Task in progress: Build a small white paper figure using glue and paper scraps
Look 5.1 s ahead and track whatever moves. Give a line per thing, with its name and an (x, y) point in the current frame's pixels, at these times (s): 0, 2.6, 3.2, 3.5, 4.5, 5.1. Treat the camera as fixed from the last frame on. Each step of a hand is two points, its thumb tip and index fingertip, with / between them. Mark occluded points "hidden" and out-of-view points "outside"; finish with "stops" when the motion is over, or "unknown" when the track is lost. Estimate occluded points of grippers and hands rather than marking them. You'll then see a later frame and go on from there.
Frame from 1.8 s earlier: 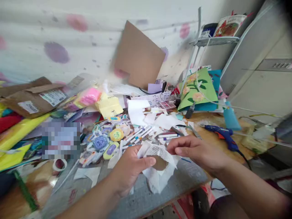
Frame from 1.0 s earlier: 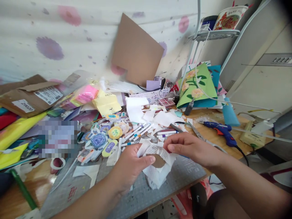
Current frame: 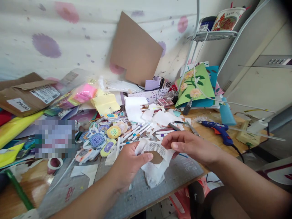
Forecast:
cardboard disc wrapped in white tissue: (155, 159) (145, 147) (146, 148) (146, 148) (145, 147) (144, 146)
blue hot glue gun: (220, 129) (228, 137) (191, 162) (189, 164) hidden (190, 161)
left hand: (156, 154)/(156, 149) (143, 142)/(144, 136) (143, 144)/(144, 137) (143, 144)/(144, 137) (143, 142)/(144, 136) (143, 142)/(144, 135)
right hand: (169, 149)/(164, 149) (213, 151)/(210, 145) (179, 161)/(184, 168) (179, 163)/(185, 170) unknown

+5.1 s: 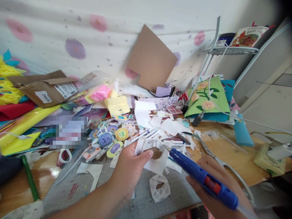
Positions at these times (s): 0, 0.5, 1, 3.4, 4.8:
cardboard disc wrapped in white tissue: (154, 154) (152, 152) (153, 152) (155, 152) (165, 177)
blue hot glue gun: (206, 179) (199, 191) (196, 191) hidden (234, 144)
left hand: (154, 149)/(154, 142) (152, 147)/(152, 141) (153, 148)/(153, 142) (158, 148)/(153, 139) (166, 171)/(168, 170)
right hand: (190, 178)/(194, 185) (189, 185)/(196, 196) (188, 185)/(192, 194) unknown

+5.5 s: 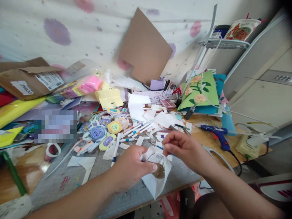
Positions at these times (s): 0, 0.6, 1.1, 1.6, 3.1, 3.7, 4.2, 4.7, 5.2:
cardboard disc wrapped in white tissue: (157, 169) (153, 158) (152, 155) (151, 153) (147, 145) (145, 146) (147, 146) (147, 143) (149, 144)
left hand: (156, 166)/(158, 165) (155, 154)/(157, 150) (155, 151)/(157, 147) (154, 149)/(155, 145) (149, 142)/(149, 137) (150, 144)/(150, 141) (154, 147)/(155, 140) (153, 145)/(153, 140) (151, 145)/(153, 138)
right hand: (165, 146)/(166, 146) (160, 154)/(164, 164) (164, 146)/(165, 159) (161, 153)/(163, 158) (164, 149)/(162, 146) (158, 150)/(154, 153) (159, 154)/(152, 149) (157, 160)/(149, 152) (163, 142)/(161, 139)

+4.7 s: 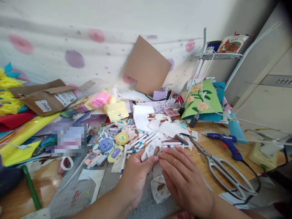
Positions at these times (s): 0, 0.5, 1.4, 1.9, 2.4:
cardboard disc wrapped in white tissue: (154, 153) (156, 155) (158, 160) (157, 160) (152, 152)
left hand: (160, 156)/(160, 151) (159, 156)/(160, 148) (163, 160)/(163, 156) (161, 161)/(161, 168) (160, 154)/(157, 147)
right hand: (166, 172)/(157, 163) (170, 152)/(168, 149) (174, 164)/(172, 167) (168, 160)/(170, 163) (236, 146)/(239, 152)

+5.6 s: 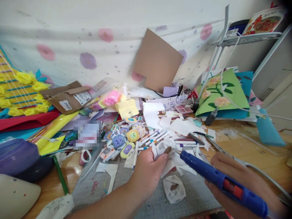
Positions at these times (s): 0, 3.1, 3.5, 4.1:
cardboard disc wrapped in white tissue: (166, 153) (163, 148) (163, 149) (169, 157)
left hand: (172, 153)/(171, 149) (169, 147)/(167, 144) (166, 149)/(166, 148) (173, 159)/(174, 165)

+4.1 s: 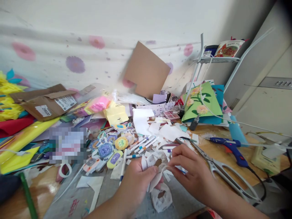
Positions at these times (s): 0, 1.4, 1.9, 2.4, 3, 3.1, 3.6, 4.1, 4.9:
cardboard disc wrapped in white tissue: (156, 164) (159, 167) (160, 169) (160, 170) (160, 169) (160, 170) (163, 171) (157, 164) (163, 168)
left hand: (160, 166)/(161, 172) (163, 172)/(163, 173) (164, 172)/(166, 176) (162, 174)/(164, 176) (162, 175)/(164, 177) (162, 175)/(165, 178) (163, 176)/(164, 179) (160, 166)/(158, 170) (158, 168)/(160, 165)
right hand: (171, 165)/(170, 169) (166, 181)/(166, 165) (161, 172)/(166, 172) (162, 171)/(169, 171) (165, 165)/(171, 169) (167, 164)/(171, 169) (173, 151)/(175, 161) (190, 154)/(200, 169) (164, 168)/(171, 173)

